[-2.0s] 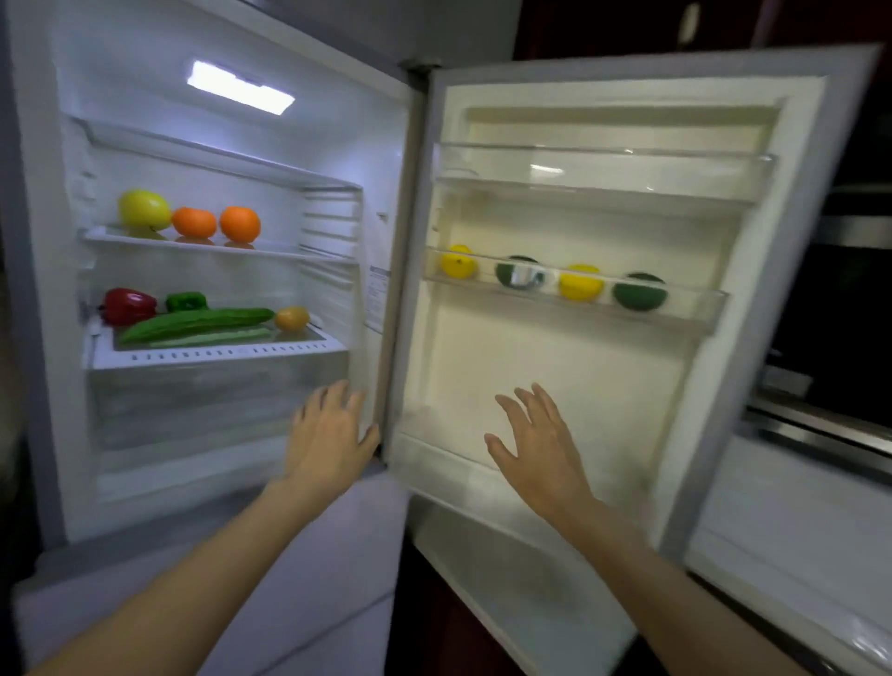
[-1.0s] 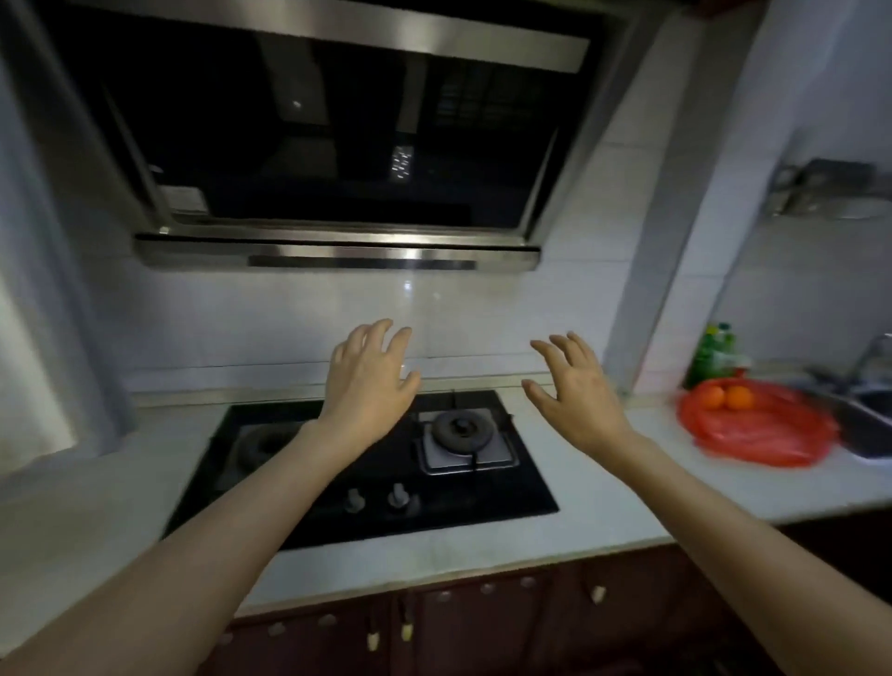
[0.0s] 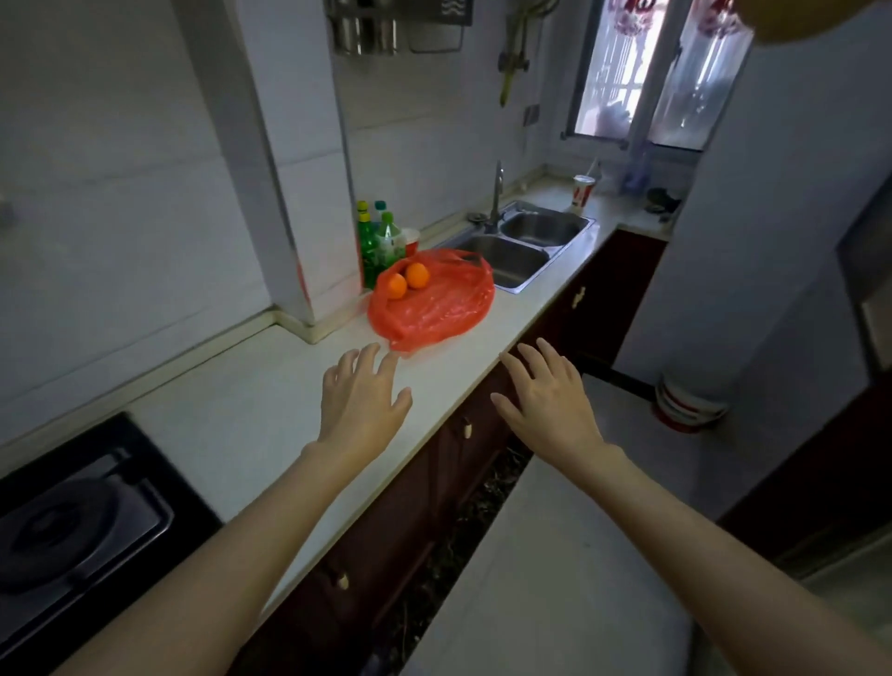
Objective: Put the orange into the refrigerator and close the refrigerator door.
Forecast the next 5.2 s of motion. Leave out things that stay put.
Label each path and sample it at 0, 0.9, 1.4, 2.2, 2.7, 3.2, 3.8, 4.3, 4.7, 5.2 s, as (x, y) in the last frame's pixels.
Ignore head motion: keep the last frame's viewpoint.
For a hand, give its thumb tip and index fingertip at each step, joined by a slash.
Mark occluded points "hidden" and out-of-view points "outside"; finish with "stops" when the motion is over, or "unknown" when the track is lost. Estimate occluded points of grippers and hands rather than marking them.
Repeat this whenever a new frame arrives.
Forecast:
orange: (396, 286) (396, 286) (396, 286) (396, 286) (411, 293) (407, 299) (381, 334) (348, 560) outside hidden
orange: (417, 275) (417, 275) (417, 275) (417, 275) (416, 277) (414, 285) (406, 294) (345, 415) outside hidden
left hand: (407, 383)/(392, 345) (454, 287)/(440, 273) (440, 278)/(422, 271) (410, 287)/(392, 273) (425, 295)/(403, 280) (423, 300)/(397, 285) (403, 331)/(366, 315) (383, 522)/(314, 546) outside unknown
right hand: (496, 397)/(508, 357) (489, 293)/(492, 274) (464, 276)/(458, 263) (436, 271)/(428, 264) (425, 278)/(414, 265) (421, 290)/(404, 272) (419, 303)/(397, 278) (376, 428)/(321, 396) outside unknown

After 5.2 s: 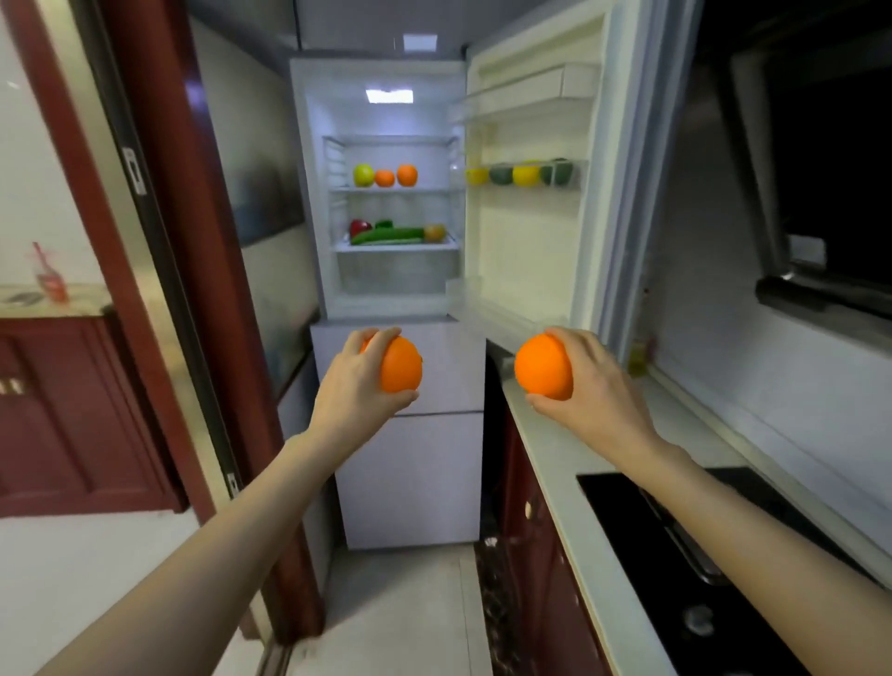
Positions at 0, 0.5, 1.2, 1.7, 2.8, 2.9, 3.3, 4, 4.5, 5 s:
orange: (393, 365) (346, 270) (349, 206) (361, 173) stops
orange: (545, 367) (438, 265) (393, 204) (393, 173) (395, 168) (394, 167) (391, 172) stops
left hand: (418, 391)/(397, 328) (363, 282)/(345, 240) (360, 214)/(348, 185) (368, 183)/(361, 155) (370, 179)/(366, 157) (371, 177)/(367, 156) (369, 171)/(364, 158) (360, 171)/(357, 158) (359, 180)/(355, 172) (355, 201)/(351, 188)
right hand: (528, 396)/(547, 329) (427, 283)/(436, 239) (384, 215)/(392, 185) (384, 181)/(395, 156) (387, 175)/(394, 152) (386, 174)/(393, 151) (385, 181)/(389, 159) (379, 178)/(384, 158) (388, 173)/(393, 165) (394, 191)/(399, 177)

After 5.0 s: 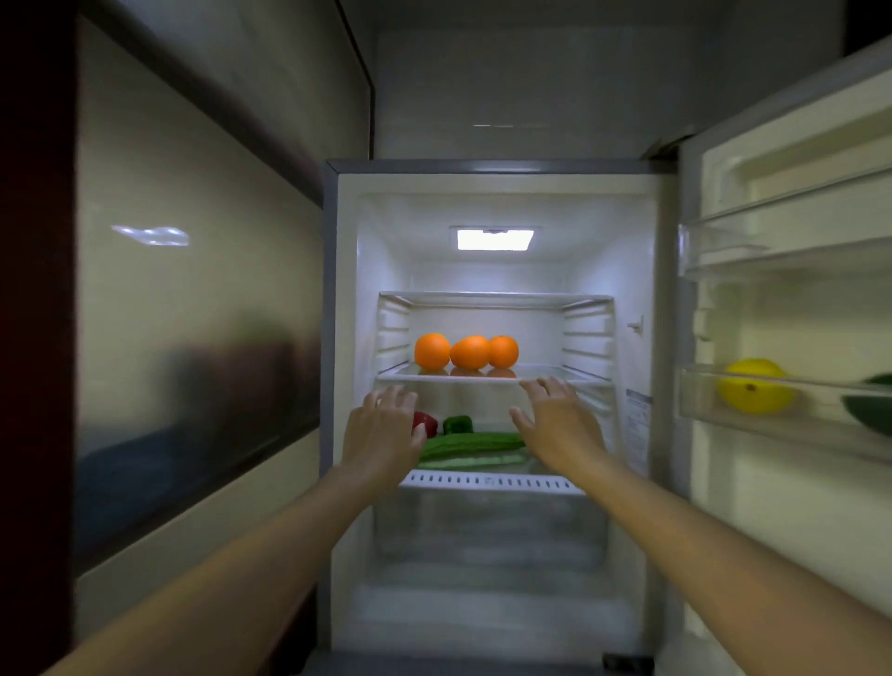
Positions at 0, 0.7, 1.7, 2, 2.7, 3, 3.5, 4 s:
refrigerator door: (801, 390) (801, 390) (801, 390) outside outside (871, 487) (645, 438) (551, 386)
left hand: (424, 419)/(417, 389) (535, 624)/(510, 530) unknown
right hand: (511, 401)/(520, 372) outside/(772, 560) unknown

